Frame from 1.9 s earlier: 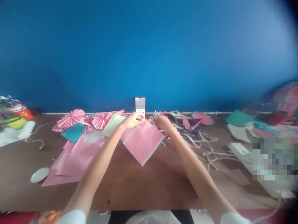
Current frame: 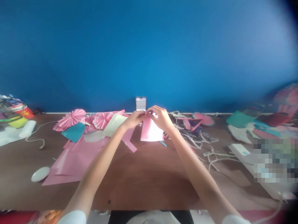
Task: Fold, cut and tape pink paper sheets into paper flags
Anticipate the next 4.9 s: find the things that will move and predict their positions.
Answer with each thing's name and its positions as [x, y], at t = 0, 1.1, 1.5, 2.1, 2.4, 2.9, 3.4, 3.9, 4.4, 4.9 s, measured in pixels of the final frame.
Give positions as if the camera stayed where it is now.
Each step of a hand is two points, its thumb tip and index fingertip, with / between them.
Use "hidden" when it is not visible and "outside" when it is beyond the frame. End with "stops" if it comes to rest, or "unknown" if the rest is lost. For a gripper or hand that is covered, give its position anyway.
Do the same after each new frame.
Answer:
right hand: [150, 113]/[145, 113] [149, 114]/[146, 110] [150, 114]/[147, 111] [151, 115]/[146, 112] [151, 115]/[148, 108] [149, 114]/[146, 107] stops

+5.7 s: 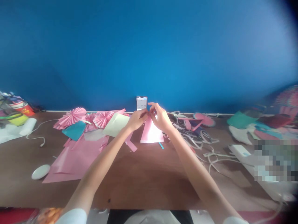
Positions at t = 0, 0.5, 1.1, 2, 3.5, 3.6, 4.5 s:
pink paper sheet with taped edges: [152, 131] [152, 131] [149, 134] [142, 134] [141, 135] [140, 136] [139, 133]
right hand: [152, 113]/[147, 105] [152, 112]/[147, 107] [152, 114]/[147, 108] [152, 115]/[146, 108] [151, 116]/[144, 110] stops

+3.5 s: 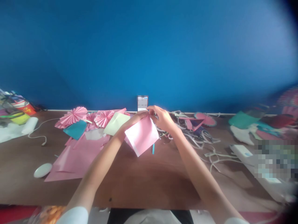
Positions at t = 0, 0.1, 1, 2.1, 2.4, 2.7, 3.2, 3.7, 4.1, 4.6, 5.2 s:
pink paper sheet with taped edges: [142, 135] [141, 136] [140, 133] [147, 130] [147, 134] [148, 163] stops
pale yellow-green paper sheet: [116, 123] [116, 123] [116, 123] [116, 123] [116, 123] [120, 125] [119, 125] [122, 115] [133, 114] stops
right hand: [153, 116]/[146, 110] [152, 116]/[146, 109] [153, 114]/[145, 110] [152, 119]/[147, 111] [152, 123]/[148, 118] [155, 133]/[152, 131] [160, 133]/[159, 129] [166, 127]/[164, 125] [162, 130]/[159, 127] stops

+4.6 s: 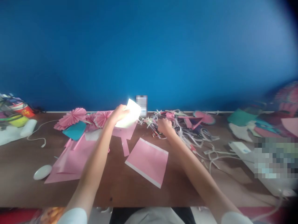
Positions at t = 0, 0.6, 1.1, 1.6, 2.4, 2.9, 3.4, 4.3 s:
pale yellow-green paper sheet: [131, 112] [130, 112] [130, 126] [129, 130] [133, 119] [138, 106] [146, 110] [143, 98]
dark scissors: hidden hidden hidden [158, 116] [161, 117] [159, 105] [163, 102] [164, 103]
right hand: [159, 129]/[158, 124] [161, 128]/[158, 125] [163, 128]/[159, 123] [159, 120]/[155, 114] [159, 122]/[159, 117] [155, 110]/[157, 106] [157, 106]/[161, 102] [159, 107]/[162, 105]

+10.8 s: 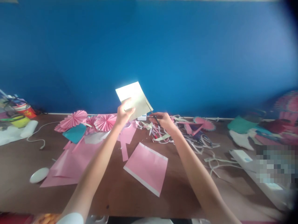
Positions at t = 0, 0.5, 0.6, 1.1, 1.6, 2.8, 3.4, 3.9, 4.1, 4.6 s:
pale yellow-green paper sheet: [134, 101] [136, 102] [136, 102] [138, 103] [138, 104] [137, 103] [137, 103] [137, 103] [137, 103] [143, 107]
left hand: [136, 108]/[133, 99] [138, 110]/[136, 100] [138, 110]/[136, 100] [140, 112]/[138, 101] [141, 112]/[139, 101] [140, 111]/[137, 100] [139, 111]/[137, 100] [139, 111]/[137, 100] [139, 111]/[137, 100] [145, 115]/[143, 104]

